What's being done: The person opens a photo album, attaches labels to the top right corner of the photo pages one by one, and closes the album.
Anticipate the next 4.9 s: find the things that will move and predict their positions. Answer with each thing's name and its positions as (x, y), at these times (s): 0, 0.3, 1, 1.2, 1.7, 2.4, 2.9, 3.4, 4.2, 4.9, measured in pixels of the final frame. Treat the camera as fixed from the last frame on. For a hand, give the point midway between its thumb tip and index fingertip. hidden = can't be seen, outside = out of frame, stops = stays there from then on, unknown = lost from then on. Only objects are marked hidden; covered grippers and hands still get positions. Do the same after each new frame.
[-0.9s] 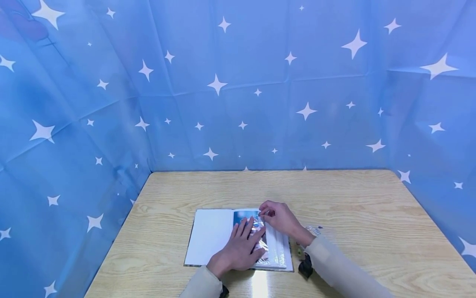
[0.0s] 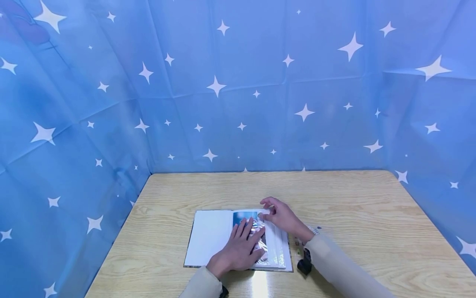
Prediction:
right hand: (266, 210) (265, 210) (267, 209) (269, 208) (272, 211) (275, 222) (275, 226) stops

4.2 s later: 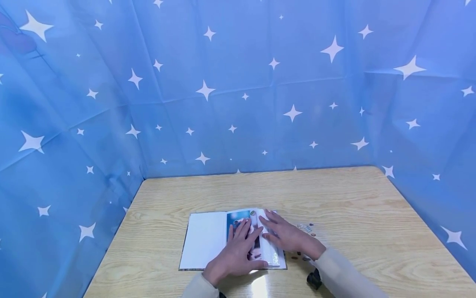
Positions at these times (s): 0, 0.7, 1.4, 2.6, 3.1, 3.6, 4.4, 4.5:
photo album page: (243, 238) (240, 234) (232, 231) (215, 231) (212, 232) (210, 234) (207, 238) (207, 238)
left hand: (270, 244) (262, 238) (238, 228) (206, 224) (202, 225) (198, 229) (194, 236) (194, 237)

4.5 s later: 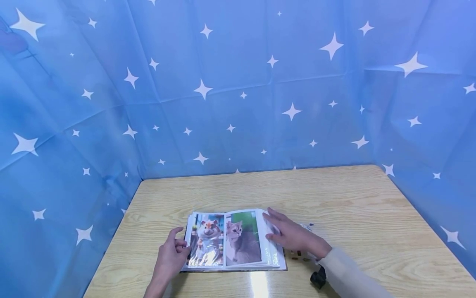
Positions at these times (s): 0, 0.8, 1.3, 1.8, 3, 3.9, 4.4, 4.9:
clear sticker sheet: (306, 242) (306, 242) (306, 242) (309, 244) (308, 240) (308, 234) (303, 231) (298, 230)
left hand: (192, 239) (192, 240) (194, 238) (212, 235) (259, 248) (260, 249) (261, 244) (265, 226)
right hand: (271, 224) (306, 230) (315, 230) (317, 232) (317, 228) (319, 218) (315, 215) (308, 212)

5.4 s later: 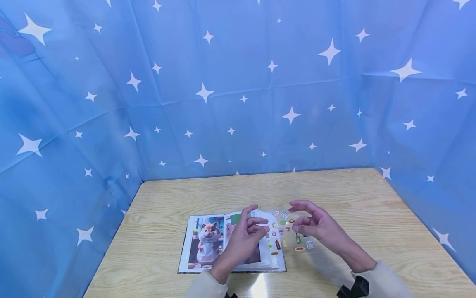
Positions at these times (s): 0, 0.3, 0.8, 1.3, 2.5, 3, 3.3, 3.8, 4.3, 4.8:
clear sticker sheet: (289, 233) (281, 235) (271, 240) (270, 242) (269, 245) (269, 246) (269, 246) (267, 247) stops
right hand: (298, 217) (292, 221) (287, 219) (278, 223) (273, 223) (274, 223) (274, 223) (275, 225) (275, 227) (277, 229)

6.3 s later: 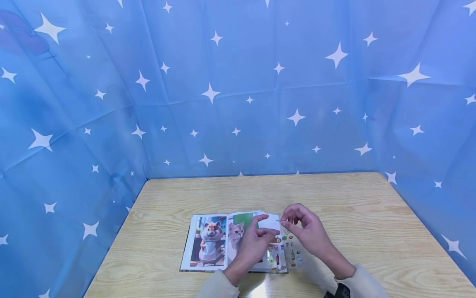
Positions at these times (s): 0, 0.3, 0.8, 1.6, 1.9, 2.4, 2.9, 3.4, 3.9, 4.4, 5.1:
clear sticker sheet: (283, 250) (288, 250) (297, 250) (311, 249) stops
small patterned sticker: (280, 221) (281, 219) (283, 219) (285, 218) (284, 218) (278, 218) (267, 220) (246, 220) (233, 218) (223, 215) (223, 216)
left hand: (278, 224) (282, 225) (288, 226) (292, 227) (288, 225) (269, 222) (256, 233) (246, 241) (246, 244) (240, 246) (237, 248)
right hand: (289, 218) (291, 217) (293, 216) (295, 216) (294, 216) (288, 216) (276, 218) (253, 220) (240, 217) (229, 212) (228, 213)

